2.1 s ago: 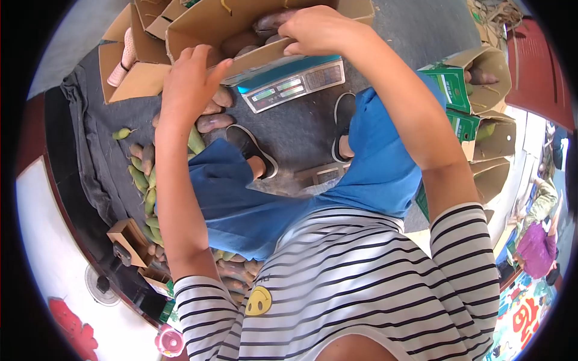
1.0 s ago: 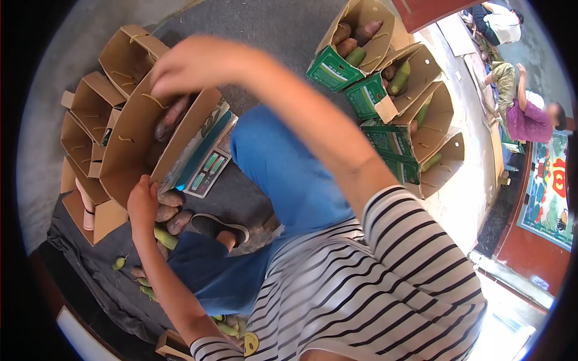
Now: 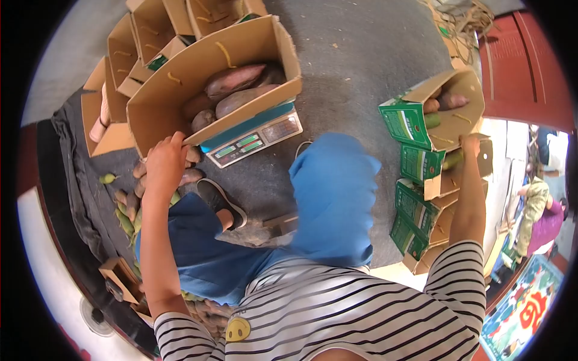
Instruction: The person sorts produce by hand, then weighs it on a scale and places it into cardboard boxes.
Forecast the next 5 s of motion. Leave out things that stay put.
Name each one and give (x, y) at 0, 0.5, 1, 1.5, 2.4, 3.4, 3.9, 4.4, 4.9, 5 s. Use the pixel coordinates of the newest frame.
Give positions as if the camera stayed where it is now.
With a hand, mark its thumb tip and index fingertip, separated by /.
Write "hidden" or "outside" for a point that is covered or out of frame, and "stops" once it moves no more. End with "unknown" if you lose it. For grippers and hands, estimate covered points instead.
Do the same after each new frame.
green cardboard box with rope handles: (215, 90) (206, 90) (208, 92) (360, 39) (409, 48) (356, 72) stops
green cardboard box with rope handles: (432, 110) (424, 120) stops
green cardboard box with rope handles: (224, 14) (224, 14) (224, 14) (224, 14) (224, 14) outside (207, 97) (183, 108) stops
left hand: (184, 147)/(180, 140) (188, 148)/(179, 143) (197, 146)/(192, 142) (312, 43)/(318, 43) (220, 186)/(216, 164) (215, 191)/(214, 178) (226, 195)/(225, 180) (107, 213)/(98, 204) (172, 194)/(157, 195) (174, 189)/(159, 190)
right hand: (462, 138)/(467, 140) (448, 75)/(451, 73) (201, 64)/(203, 53) (388, 29)/(395, 24) (385, 20)/(386, 15) outside (269, 86)/(254, 71) (207, 130)/(201, 122) (205, 127)/(204, 119) (205, 125)/(203, 117)

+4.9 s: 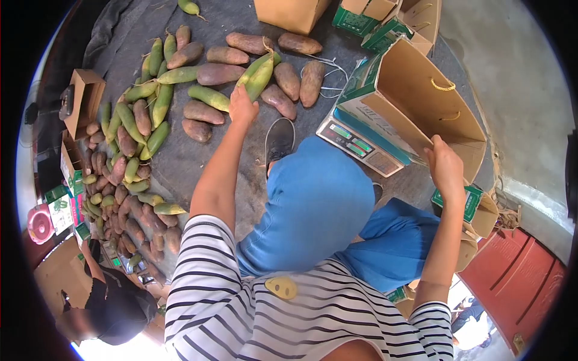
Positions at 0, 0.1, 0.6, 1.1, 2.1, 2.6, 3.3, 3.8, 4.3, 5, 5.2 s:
green cardboard box with rope handles: (415, 104) (416, 102) (425, 106) (446, 130) (408, 107) (401, 105) (431, 112) (422, 107) (409, 103) (421, 106) (427, 110)
green radish: (258, 79) (260, 76) (260, 108) (427, 54) hidden hidden (394, 103) (394, 103) hidden hidden hidden
purple-brown radish: (197, 130) (197, 130) (197, 130) (197, 130) (196, 129) (194, 128) (308, 67) (415, 120) stops
green radish: (210, 97) (210, 97) (210, 97) (210, 97) (210, 97) (210, 97) (210, 97) (210, 97) (210, 97) (233, 134) (232, 131)
left hand: (255, 100)/(241, 83) (261, 98)/(245, 81) (270, 126)/(251, 116) (445, 119)/(446, 73) (206, 132)/(191, 145) (205, 122)/(195, 140) (329, 108)/(311, 60) (276, 109)/(268, 101) (235, 112)/(232, 112) (242, 161)/(236, 169) (232, 147)/(232, 156)

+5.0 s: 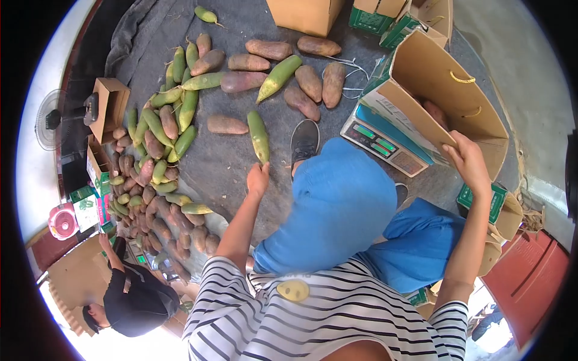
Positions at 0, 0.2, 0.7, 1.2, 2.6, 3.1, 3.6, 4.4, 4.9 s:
green cardboard box with rope handles: (438, 101) (444, 105) (449, 111) (441, 108) (424, 100) (447, 102) (446, 108) (434, 98) (451, 105)
green radish: (258, 136) (257, 134) (386, 51) (410, 96) stops
purple-brown radish: (228, 125) (228, 125) (228, 125) (228, 125) (247, 125) (371, 76) (433, 122) stops
purple-brown radish: (302, 103) (302, 103) (302, 103) (302, 103) (302, 103) (302, 103) (303, 107) (306, 112) (288, 119)
left hand: (268, 162)/(262, 170) (257, 148)/(257, 157) (367, 120)/(360, 138) (290, 129)/(280, 131) (253, 130)/(258, 134) (356, 132)/(343, 90) (338, 97)/(333, 89) (290, 111)/(291, 95) (293, 132)/(288, 134)

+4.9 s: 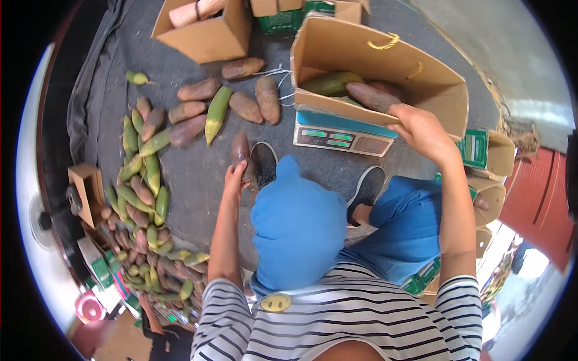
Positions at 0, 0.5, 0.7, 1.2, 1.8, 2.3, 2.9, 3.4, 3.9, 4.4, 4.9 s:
green cardboard box with rope handles: (379, 77) (392, 83) (385, 82) (374, 77) (367, 72) (365, 71) (385, 78) (376, 77) (378, 76) (380, 76) (394, 84)
purple-brown radish: (239, 150) (342, 53) (348, 72) stops
green radish: (217, 113) (217, 113) (217, 113) (217, 113) (222, 112) (224, 106) (288, 67) (332, 85) stops
brown radish: (267, 98) (267, 98) (267, 98) (267, 98) (267, 98) (267, 98) (267, 98) (267, 98) (268, 95) (266, 101) (277, 74)
left hand: (245, 163)/(243, 165) (323, 73)/(284, 26) (237, 95)/(224, 89) (218, 145)/(204, 143) (226, 138)/(220, 141) (228, 120)/(234, 128) (214, 127)/(227, 101) (269, 127)/(260, 126) (283, 109)/(264, 116) (268, 107)/(270, 112) (298, 131)/(265, 73)

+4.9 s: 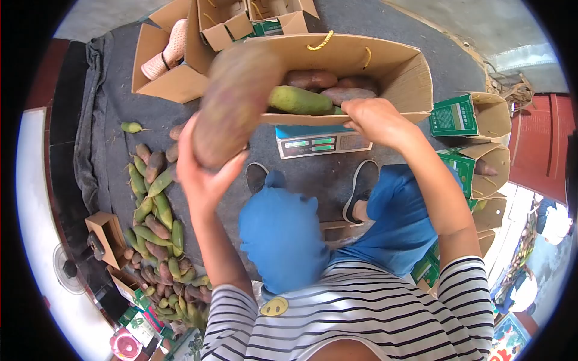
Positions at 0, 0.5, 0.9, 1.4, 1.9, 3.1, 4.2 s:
green cardboard box with rope handles: (339, 79) (336, 85) (337, 86) (332, 89) (333, 81) (339, 88) (340, 89)
brown radish: (235, 104) (345, 85) stops
left hand: (244, 152)/(206, 114) (380, 233)/(391, 195) (384, 191)/(384, 181) (354, 159)/(353, 147) (348, 156)/(347, 149) (312, 121)/(304, 106) (285, 124)/(289, 120)
right hand: (349, 126)/(354, 115) (348, 124)/(350, 112) (348, 126)/(352, 113) (434, 143)/(434, 103) unknown

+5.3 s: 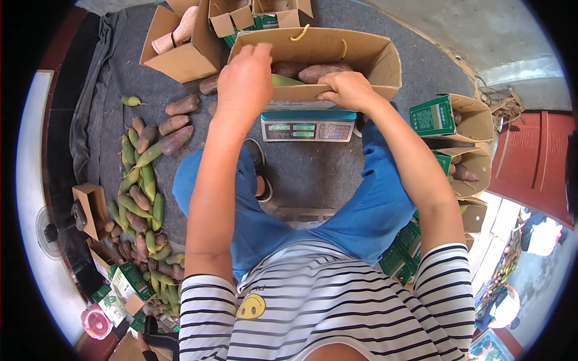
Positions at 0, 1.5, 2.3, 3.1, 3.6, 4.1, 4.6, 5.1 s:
green cardboard box with rope handles: (316, 65) (305, 61) (330, 64) (336, 71) (336, 70) (324, 67) stops
brown radish: hidden (221, 119) (341, 73) stops
left hand: (266, 61)/(263, 49) (221, 114)/(221, 116) (319, 85)/(325, 61) (299, 101)/(295, 88) (298, 97)/(294, 95) (292, 96)/(289, 95) (295, 95)/(289, 91) (301, 96)/(296, 86)
right hand: (322, 97)/(325, 89) (322, 97)/(323, 89) (324, 106)/(331, 96) (305, 96)/(303, 93) (304, 92)/(302, 90) (311, 89)/(309, 86) (310, 90)/(312, 85) (320, 85)/(318, 83)

